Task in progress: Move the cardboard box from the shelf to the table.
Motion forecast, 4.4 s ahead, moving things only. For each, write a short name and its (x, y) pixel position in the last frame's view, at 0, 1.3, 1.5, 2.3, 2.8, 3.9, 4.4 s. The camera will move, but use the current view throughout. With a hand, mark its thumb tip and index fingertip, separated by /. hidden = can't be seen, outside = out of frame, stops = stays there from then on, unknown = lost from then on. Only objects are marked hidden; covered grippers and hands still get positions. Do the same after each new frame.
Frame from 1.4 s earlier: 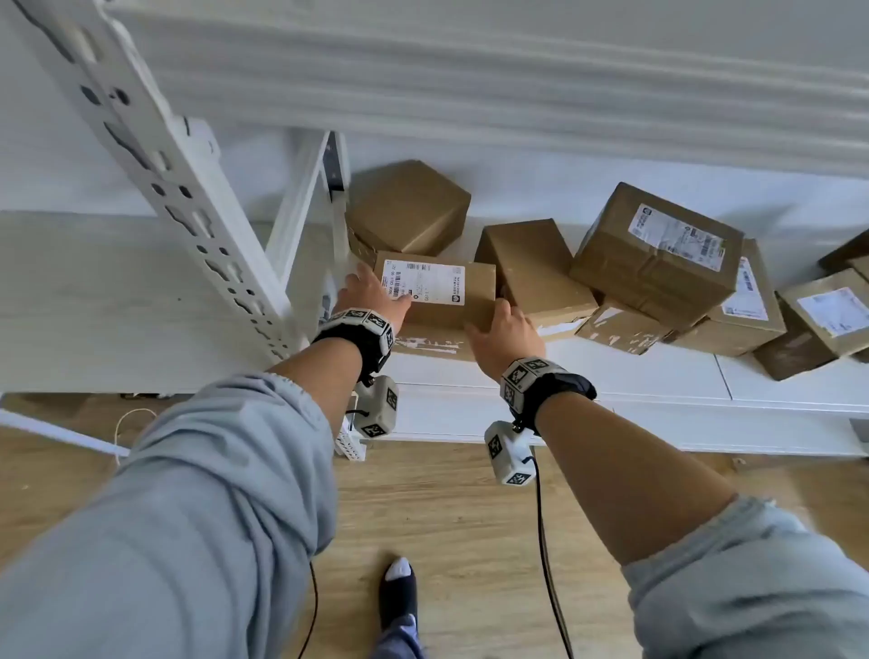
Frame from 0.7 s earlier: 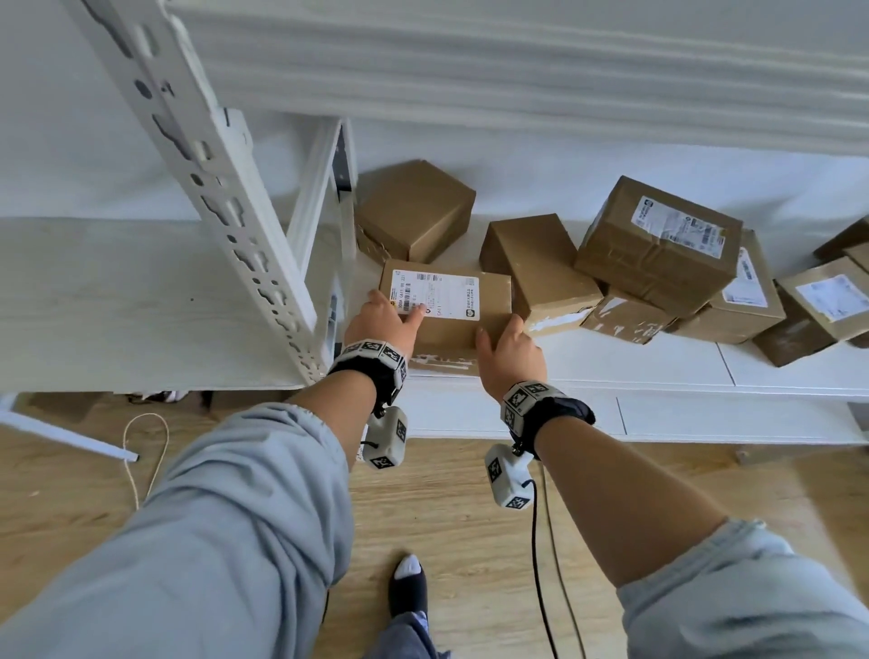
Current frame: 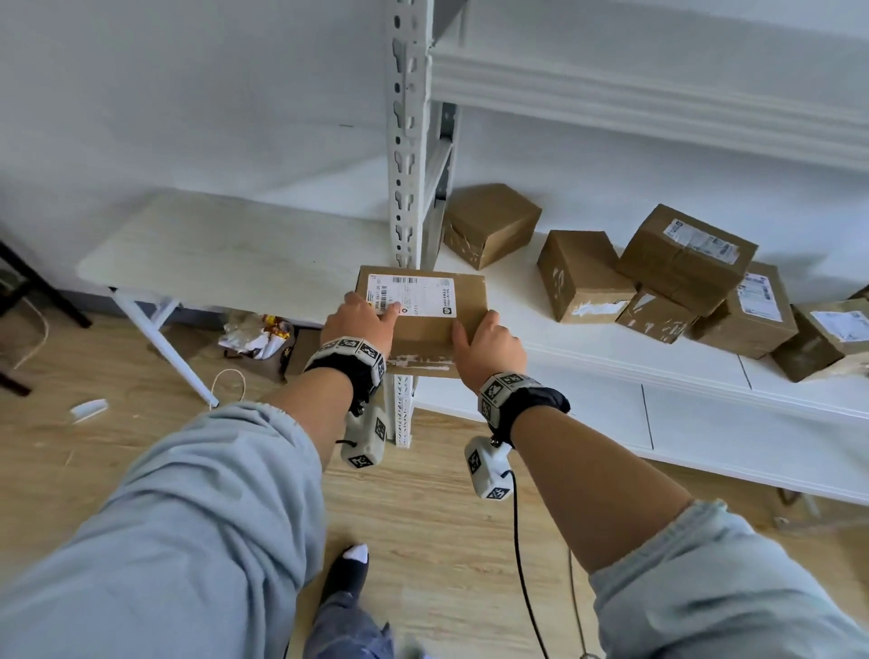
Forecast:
wide cardboard box with shipping label and torn sticker marks: (422, 317) (357, 210) (377, 214) stops
plain-topped cardboard box with white torn patch on its end: (585, 276) (585, 276) (585, 276) (585, 276) (585, 276) (585, 276) (575, 262)
left hand: (397, 303)/(355, 308) (328, 198)/(314, 197) (350, 203)/(335, 190) (316, 208)/(311, 200) (340, 279)/(341, 267) (610, 302)/(593, 290) (596, 272)/(561, 245)
right hand: (459, 323)/(483, 336) (371, 202)/(392, 206) (390, 211)/(408, 211) (344, 217)/(356, 202) (353, 289)/(359, 274) (662, 329)/(666, 315) (609, 285)/(623, 280)

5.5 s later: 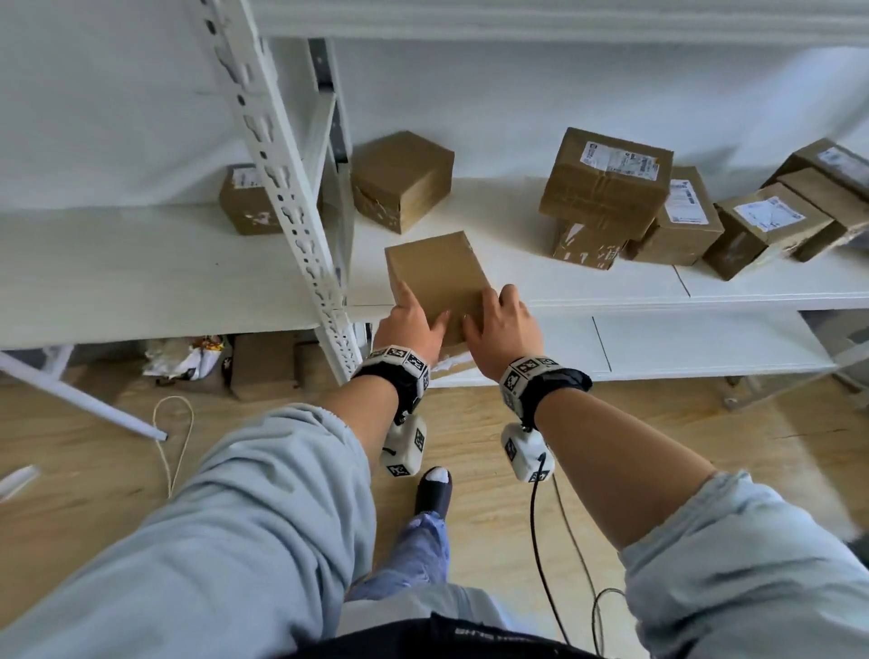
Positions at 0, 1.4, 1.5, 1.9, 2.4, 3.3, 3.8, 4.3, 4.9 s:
plain-topped cardboard box with white torn patch on its end: (439, 288) (204, 247) (197, 234) (210, 218) (209, 219) (198, 218) stops
left hand: (445, 309)/(395, 277) (159, 254)/(117, 229) (156, 237)/(118, 213) (172, 211)/(153, 197) (169, 209)/(158, 197) (203, 317)/(200, 279) (460, 345)/(464, 289) (580, 295)/(572, 247) (597, 153)/(576, 131)
right hand: (468, 317)/(487, 308) (175, 257)/(197, 244) (173, 241)/(194, 228) (190, 215)/(205, 205) (197, 216)/(207, 212) (224, 325)/(243, 297) (486, 362)/(523, 318) (622, 312)/(661, 278) (635, 183)/(669, 153)

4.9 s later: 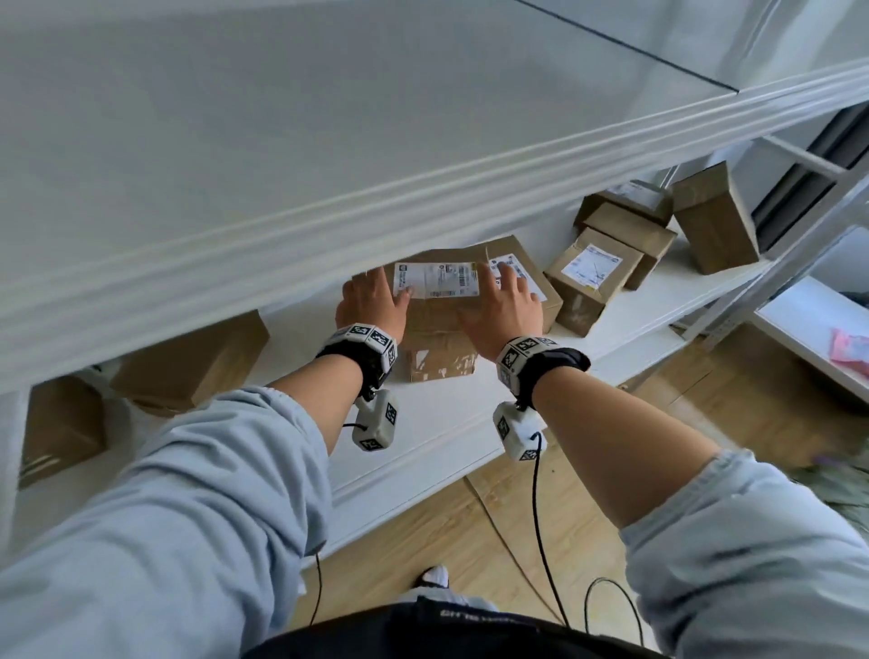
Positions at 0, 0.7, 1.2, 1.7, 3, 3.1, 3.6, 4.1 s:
large taped cardboard box with long shipping label: (437, 289) (424, 296) (362, 463) outside outside outside outside outside
left hand: (407, 288)/(375, 265) (393, 304)/(363, 292) (324, 500)/(275, 482) outside outside outside outside outside
right hand: (460, 309)/(481, 265) (448, 330)/(467, 300) (405, 520)/(420, 463) outside outside outside outside outside

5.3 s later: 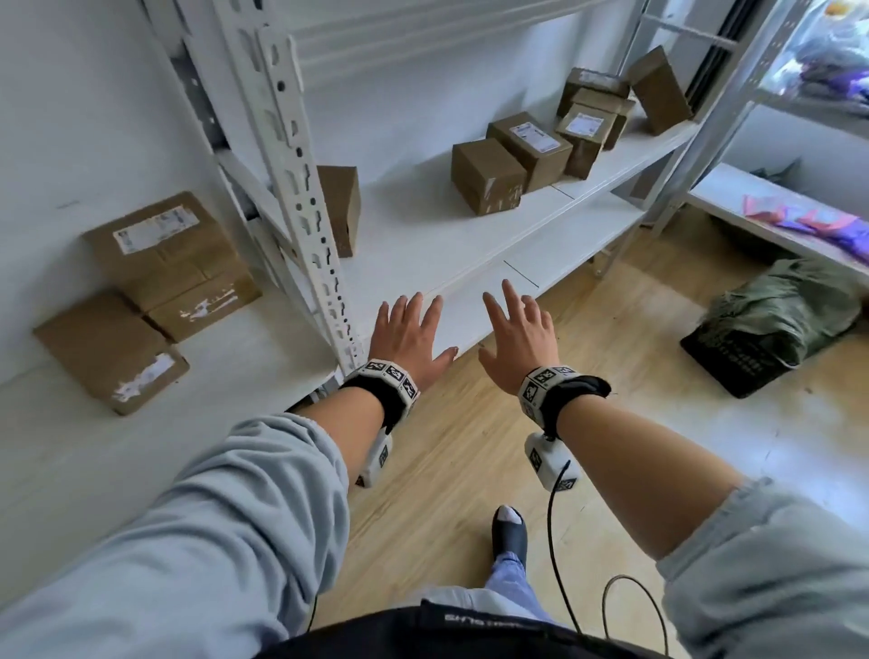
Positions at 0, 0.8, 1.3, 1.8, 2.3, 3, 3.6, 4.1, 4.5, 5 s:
small plain cardboard box with label scraps: (487, 175) (487, 175) (487, 161) (489, 164) (495, 189) (447, 292) (303, 392) (232, 338) (234, 301) (237, 299)
left hand: (457, 343)/(437, 292) (527, 199)/(499, 176) (501, 169)/(477, 151) (498, 172)/(477, 160) (509, 203)/(481, 190) (466, 314)/(425, 304) (325, 424)/(270, 411) (248, 361)/(202, 349) (248, 326)/(212, 316) (246, 345)/(221, 328)
right hand: (480, 348)/(490, 293) (552, 212)/(564, 177) (510, 169)/(522, 150) (514, 171)/(514, 168) (527, 197)/(523, 195) (488, 303)/(484, 298) (358, 409)/(355, 388) (276, 348)/(272, 330) (272, 319)/(267, 301) (273, 337)/(270, 311)

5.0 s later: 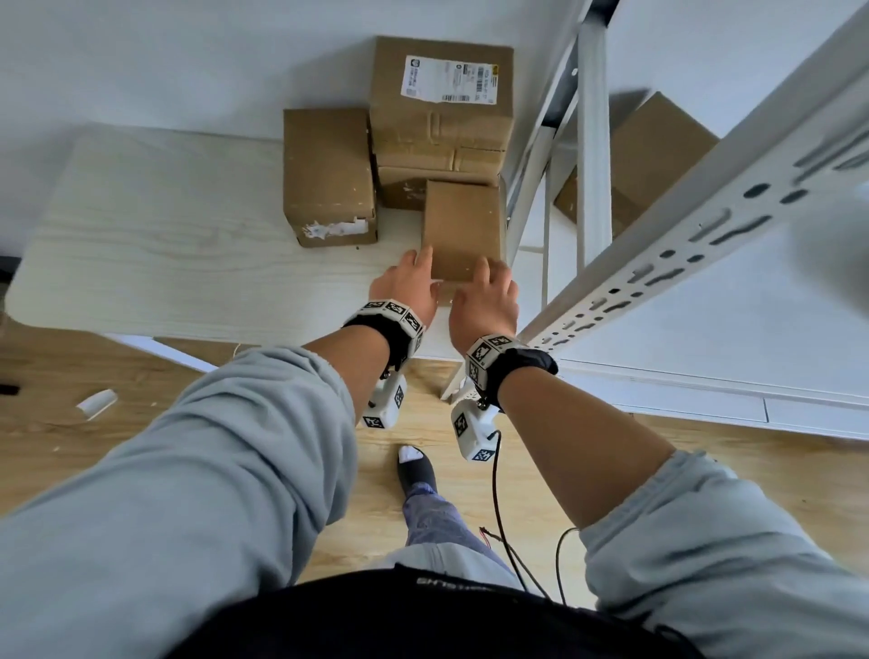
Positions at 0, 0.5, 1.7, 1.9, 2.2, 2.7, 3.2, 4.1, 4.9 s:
narrow cardboard box with barcode label: outside outside outside outside outside outside outside (867, 415) (420, 409)
left hand: (435, 283)/(426, 244) (428, 421)/(422, 376) outside outside outside outside outside (846, 534)/outside (380, 534)/(386, 448)
right hand: (464, 295)/(482, 262) (461, 454)/(480, 395) outside outside outside outside outside outside (420, 539)/(463, 493)

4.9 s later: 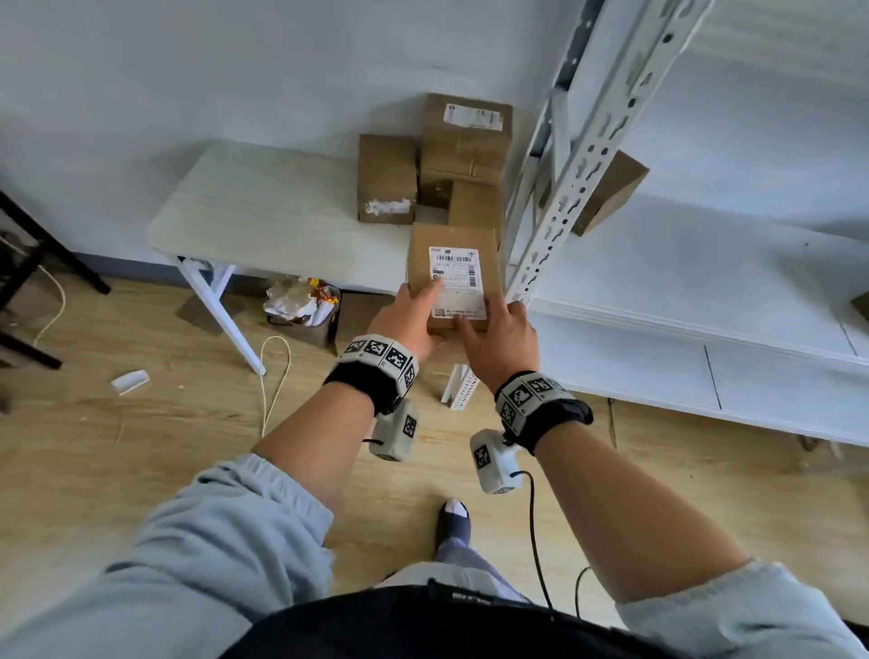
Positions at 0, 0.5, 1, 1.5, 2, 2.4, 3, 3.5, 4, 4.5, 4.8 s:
narrow cardboard box with barcode label: (454, 277) (389, 161) (392, 118) (394, 120) (394, 130) (394, 130) (394, 130) hidden hidden hidden hidden
left hand: (428, 337)/(437, 275) (387, 214)/(373, 161) (382, 158)/(378, 117) (380, 160)/(381, 117) (407, 174)/(406, 134) (472, 255)/(470, 209) (651, 325)/(657, 272) (834, 318)/(851, 269) outside outside outside
right hand: (459, 317)/(484, 303) (396, 188)/(417, 183) (394, 133)/(411, 131) (393, 133)/(411, 128) (419, 177)/(439, 163) (486, 263)/(502, 236) (671, 333)/(700, 311) (859, 328)/outside outside outside outside

